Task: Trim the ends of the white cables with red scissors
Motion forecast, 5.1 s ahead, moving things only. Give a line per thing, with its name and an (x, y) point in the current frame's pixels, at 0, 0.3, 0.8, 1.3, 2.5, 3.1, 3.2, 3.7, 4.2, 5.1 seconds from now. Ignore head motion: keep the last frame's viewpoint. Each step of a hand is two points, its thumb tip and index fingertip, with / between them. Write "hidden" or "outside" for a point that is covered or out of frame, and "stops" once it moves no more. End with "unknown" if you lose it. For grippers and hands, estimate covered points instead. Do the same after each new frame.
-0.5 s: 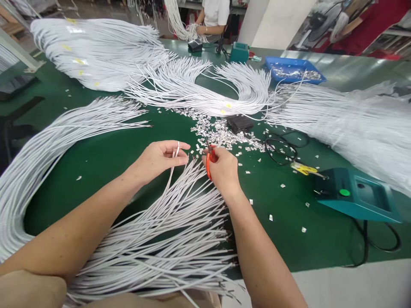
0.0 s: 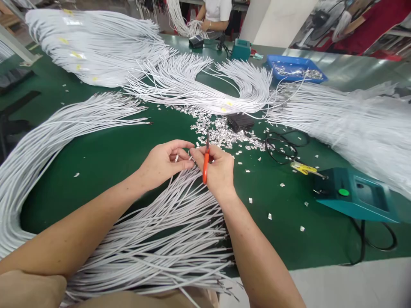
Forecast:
red-handled scissors: (206, 160) (220, 154) (199, 164) (199, 163) (217, 153) (200, 159) (200, 159) (201, 159) (199, 160) (213, 157)
single white cable: (171, 181) (169, 177) (167, 176) (161, 186) (172, 176) (169, 174) (169, 175) (170, 175) (170, 176) (179, 175)
left hand: (195, 162)/(194, 147) (192, 157)/(193, 148) (191, 156)/(187, 154) (184, 152)/(190, 155) (193, 156)/(198, 147) (185, 150)/(194, 139) (185, 150)/(193, 139) (186, 150)/(194, 141) (189, 153)/(193, 143) (190, 166)/(186, 158)
right hand: (192, 149)/(197, 160) (203, 142)/(203, 153) (193, 160)/(203, 170) (197, 159)/(204, 170) (205, 141)/(206, 151) (200, 155)/(201, 161) (201, 154)/(201, 160) (199, 155)/(203, 163) (200, 156)/(202, 165) (199, 146)/(198, 149)

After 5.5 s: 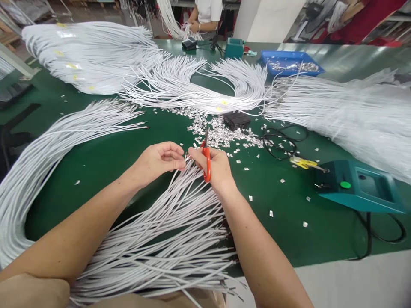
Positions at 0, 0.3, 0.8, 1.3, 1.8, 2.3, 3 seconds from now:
red-handled scissors: (207, 158) (195, 164) (195, 164) (194, 163) (196, 164) (205, 158) (237, 146)
left hand: (189, 163)/(184, 155) (186, 158)/(184, 155) (184, 159)/(184, 155) (181, 157)/(184, 155) (183, 156)/(183, 155) (188, 160)/(184, 155) (190, 160)/(192, 154)
right hand: (190, 148)/(194, 161) (194, 163)/(204, 170) (192, 163)/(200, 172) (192, 161)/(198, 168) (194, 163)/(200, 170) (190, 153)/(188, 153) (233, 138)/(233, 143)

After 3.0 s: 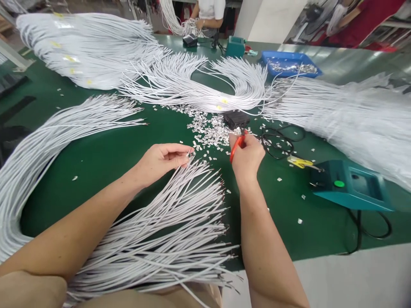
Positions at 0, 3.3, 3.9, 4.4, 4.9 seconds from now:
red-handled scissors: (238, 144) (289, 190) stops
bundle of white cables: (145, 244) hidden hidden outside (100, 276)

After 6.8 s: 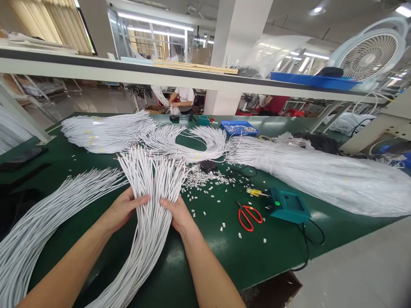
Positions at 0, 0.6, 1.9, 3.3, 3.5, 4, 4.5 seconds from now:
bundle of white cables: (134, 274) (114, 290) (118, 286) (114, 293) (118, 291) (124, 283) (122, 282)
left hand: (149, 195)/(151, 182) (147, 195)/(152, 184) (146, 196)/(153, 183) (164, 189)/(160, 175) (160, 188)/(158, 176) (148, 190)/(151, 177) (144, 191)/(150, 177)
right hand: (160, 201)/(159, 190) (161, 198)/(161, 187) (162, 198)/(162, 186) (158, 200)/(160, 190) (162, 199)/(162, 188) (166, 199)/(164, 188) (168, 197)/(165, 189)

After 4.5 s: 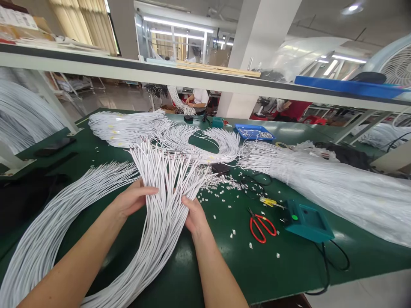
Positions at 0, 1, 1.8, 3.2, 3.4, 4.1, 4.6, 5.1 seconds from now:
bundle of white cables: (136, 275) (121, 288) (130, 278) (132, 286) (130, 289) (117, 297) (100, 302) (102, 303)
left hand: (161, 189)/(166, 176) (155, 191)/(163, 181) (153, 192)/(162, 179) (151, 191)/(157, 178) (151, 191)/(157, 178) (154, 190)/(162, 178) (106, 231)/(122, 203) (6, 300)/(7, 291)
right hand: (182, 198)/(179, 189) (182, 197)/(177, 190) (183, 197)/(181, 191) (179, 198)/(176, 190) (179, 198)/(176, 190) (179, 196)/(178, 189) (180, 193)/(178, 190) (173, 195)/(180, 186)

